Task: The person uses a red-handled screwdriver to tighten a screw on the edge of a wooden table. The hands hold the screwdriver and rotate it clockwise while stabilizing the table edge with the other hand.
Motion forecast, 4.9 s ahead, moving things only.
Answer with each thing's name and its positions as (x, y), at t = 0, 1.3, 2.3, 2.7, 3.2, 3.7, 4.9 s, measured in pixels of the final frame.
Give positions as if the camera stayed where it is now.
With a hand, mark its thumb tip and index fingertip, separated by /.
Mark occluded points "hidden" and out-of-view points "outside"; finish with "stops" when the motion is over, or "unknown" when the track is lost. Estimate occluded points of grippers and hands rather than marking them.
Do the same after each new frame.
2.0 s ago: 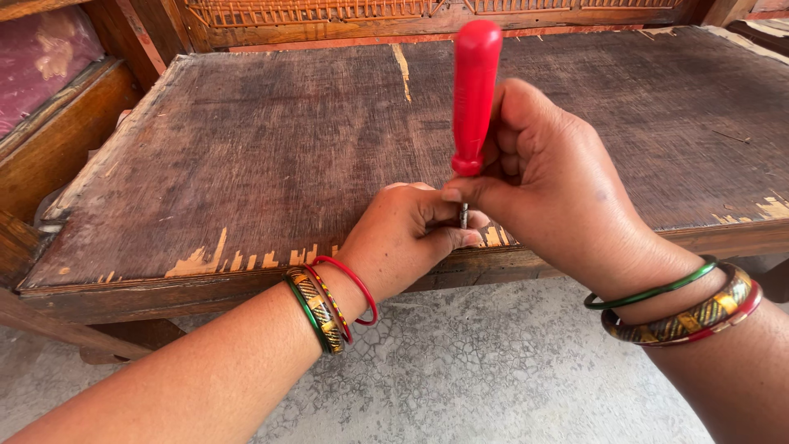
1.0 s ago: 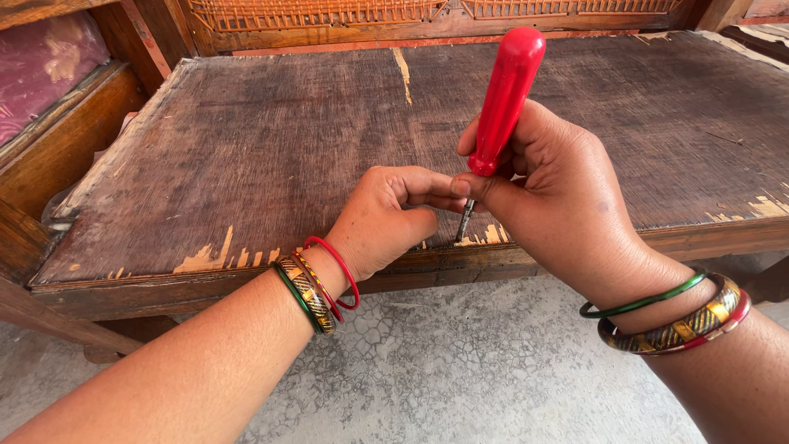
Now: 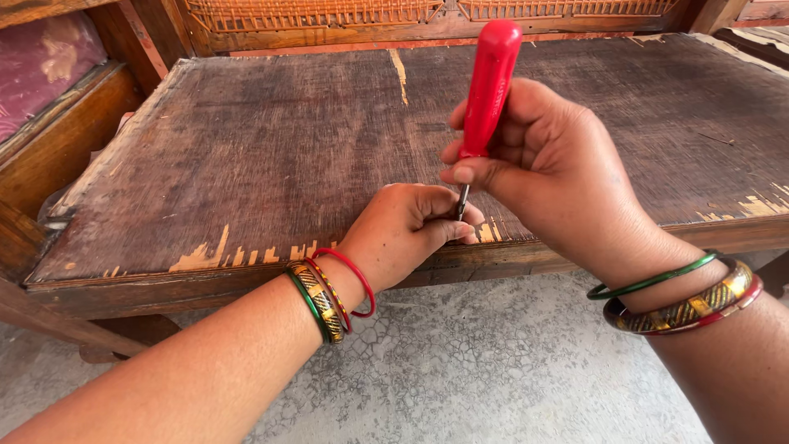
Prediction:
red-handled screwdriver: (481, 123) (498, 127) (474, 135) (484, 121) (507, 124) (476, 125) (483, 132)
left hand: (464, 227)/(467, 227) (470, 234)/(472, 229) (469, 235)/(465, 222) (467, 231)/(466, 223) (476, 237)/(476, 223) (468, 231)/(462, 225) (477, 241)/(469, 242)
right hand: (455, 170)/(457, 125) (462, 172)/(477, 103) (452, 179)/(483, 112) (477, 152)/(470, 91) (470, 158)/(496, 108) (467, 175)/(452, 119) (461, 169)/(461, 111)

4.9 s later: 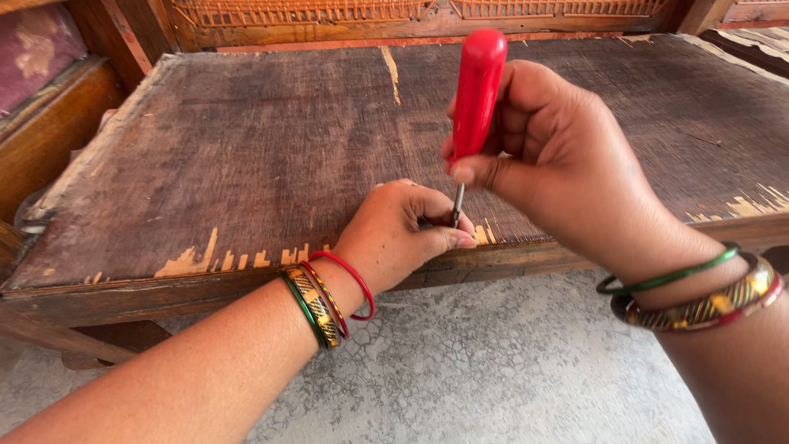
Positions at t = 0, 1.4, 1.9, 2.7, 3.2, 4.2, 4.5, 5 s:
red-handled screwdriver: (471, 130) (494, 111) (498, 78) (562, 73) (579, 96) (626, 98) (643, 107) (656, 97)
left hand: (466, 239)/(458, 240) (531, 119)/(530, 69) (542, 76)/(525, 52) (591, 40)/(560, 32) (616, 71)/(584, 54) (667, 92)/(650, 65) (657, 109)/(682, 66) (680, 114)/(697, 22)
right hand: (450, 167)/(449, 108) (444, 230)/(427, 216) (463, 205)/(461, 190) (568, 226)/(564, 204) (568, 231)/(567, 199) (577, 231)/(574, 200) (588, 205)/(575, 195) (555, 221)/(549, 213)

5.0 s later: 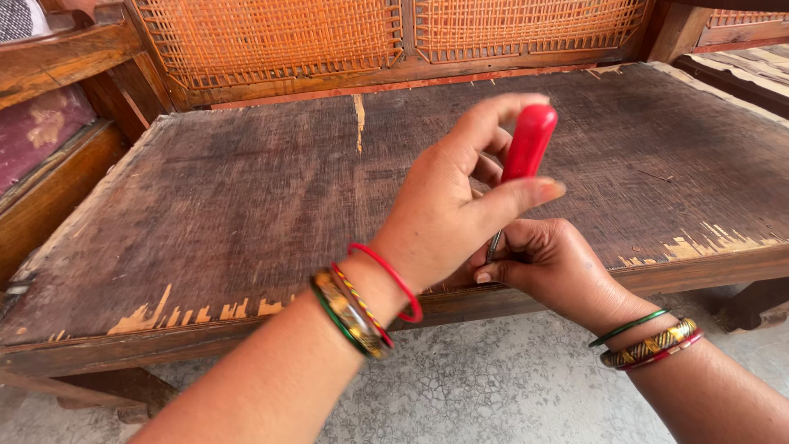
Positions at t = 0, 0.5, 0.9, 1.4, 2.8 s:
red-handled screwdriver: (517, 176) (498, 178) (496, 180) (477, 177) (481, 170)
left hand: (541, 192)/(540, 110) (547, 166)/(532, 98) (544, 158)/(534, 95) (503, 145)/(505, 90) (503, 141)/(504, 86)

